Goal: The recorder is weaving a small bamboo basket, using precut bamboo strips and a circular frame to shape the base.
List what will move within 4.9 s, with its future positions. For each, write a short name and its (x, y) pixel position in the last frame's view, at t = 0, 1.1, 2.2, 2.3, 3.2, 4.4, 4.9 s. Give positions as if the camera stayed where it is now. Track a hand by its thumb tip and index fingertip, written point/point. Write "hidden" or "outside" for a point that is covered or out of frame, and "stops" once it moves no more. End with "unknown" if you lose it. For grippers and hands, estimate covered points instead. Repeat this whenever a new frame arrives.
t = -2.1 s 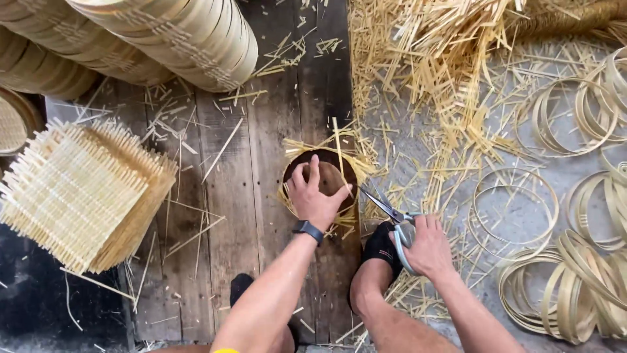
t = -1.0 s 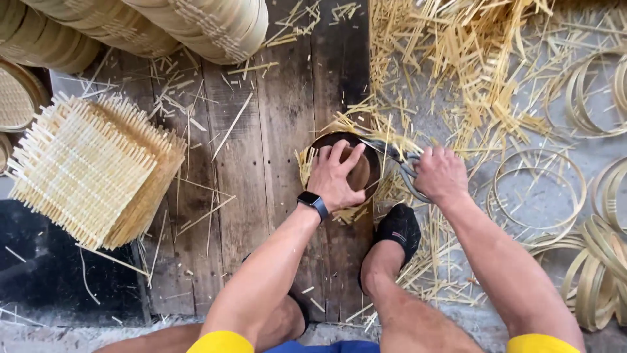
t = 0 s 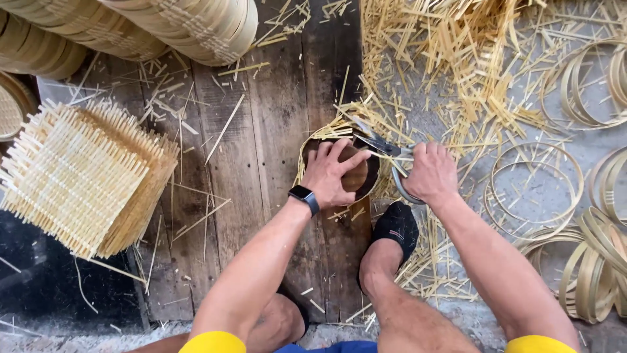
grey-handled scissors: (390, 152) (410, 156) (406, 154) (408, 156) (459, 146) stops
left hand: (350, 195)/(368, 154) (350, 191)/(356, 144) (341, 201)/(375, 162) (341, 198)/(368, 153) (356, 132)/(347, 125) (313, 163)/(310, 160) (323, 188)/(326, 186)
right hand: (404, 168)/(424, 155) (416, 166)/(434, 161) (414, 169)/(432, 162) (419, 169)/(435, 162) (419, 173)/(440, 157) (383, 183)/(382, 188) (371, 184)/(366, 187)

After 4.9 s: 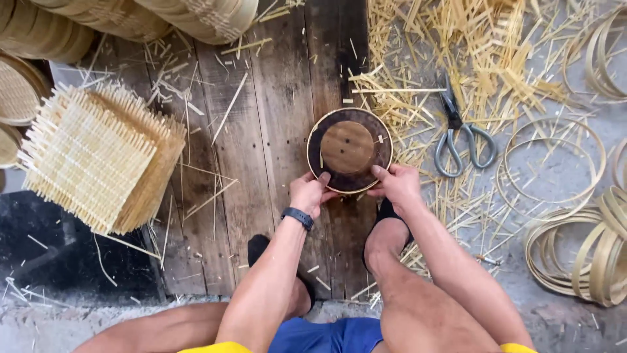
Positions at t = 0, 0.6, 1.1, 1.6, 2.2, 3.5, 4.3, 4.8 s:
dark round wooden mold: (350, 150) (355, 145) (426, 164) (387, 173) (346, 152) (327, 156) (315, 172) hidden
small round bamboo basket: (350, 151) (342, 139) (323, 147) (307, 120) outside outside hidden hidden
square woven bamboo mat: (86, 160) (86, 160) (86, 160) (86, 160) (86, 160) (77, 174) (220, 154) (332, 152)
left hand: (328, 174)/(330, 172) (322, 152)/(326, 139) (285, 118)/(293, 122) (336, 156)/(335, 141) outside (148, 178)/(100, 151) (267, 181)/(272, 171) (296, 153)/(283, 145)
right hand: (375, 168)/(371, 172) (341, 163)/(382, 140) (450, 162)/(426, 155) (413, 186)/(404, 173) (394, 162)/(386, 163) (369, 165)/(362, 173) (401, 150)/(374, 150) (377, 158)/(381, 152)

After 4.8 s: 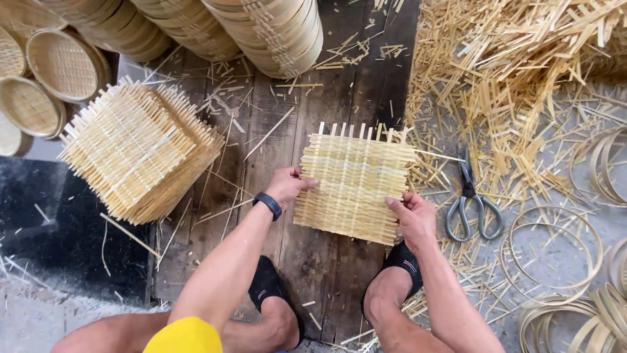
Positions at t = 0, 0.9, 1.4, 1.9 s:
square woven bamboo mat: (353, 184) (372, 178) stops
thin bamboo ring: (555, 247) (584, 225) (384, 281) (359, 236)
left hand: (314, 182)/(303, 172) (372, 167)/(369, 147) (369, 172)/(366, 208) (344, 153)/(342, 189)
right hand: (388, 200)/(392, 195) (545, 239)/(549, 230) (383, 226)/(390, 226) (389, 204)/(397, 187)

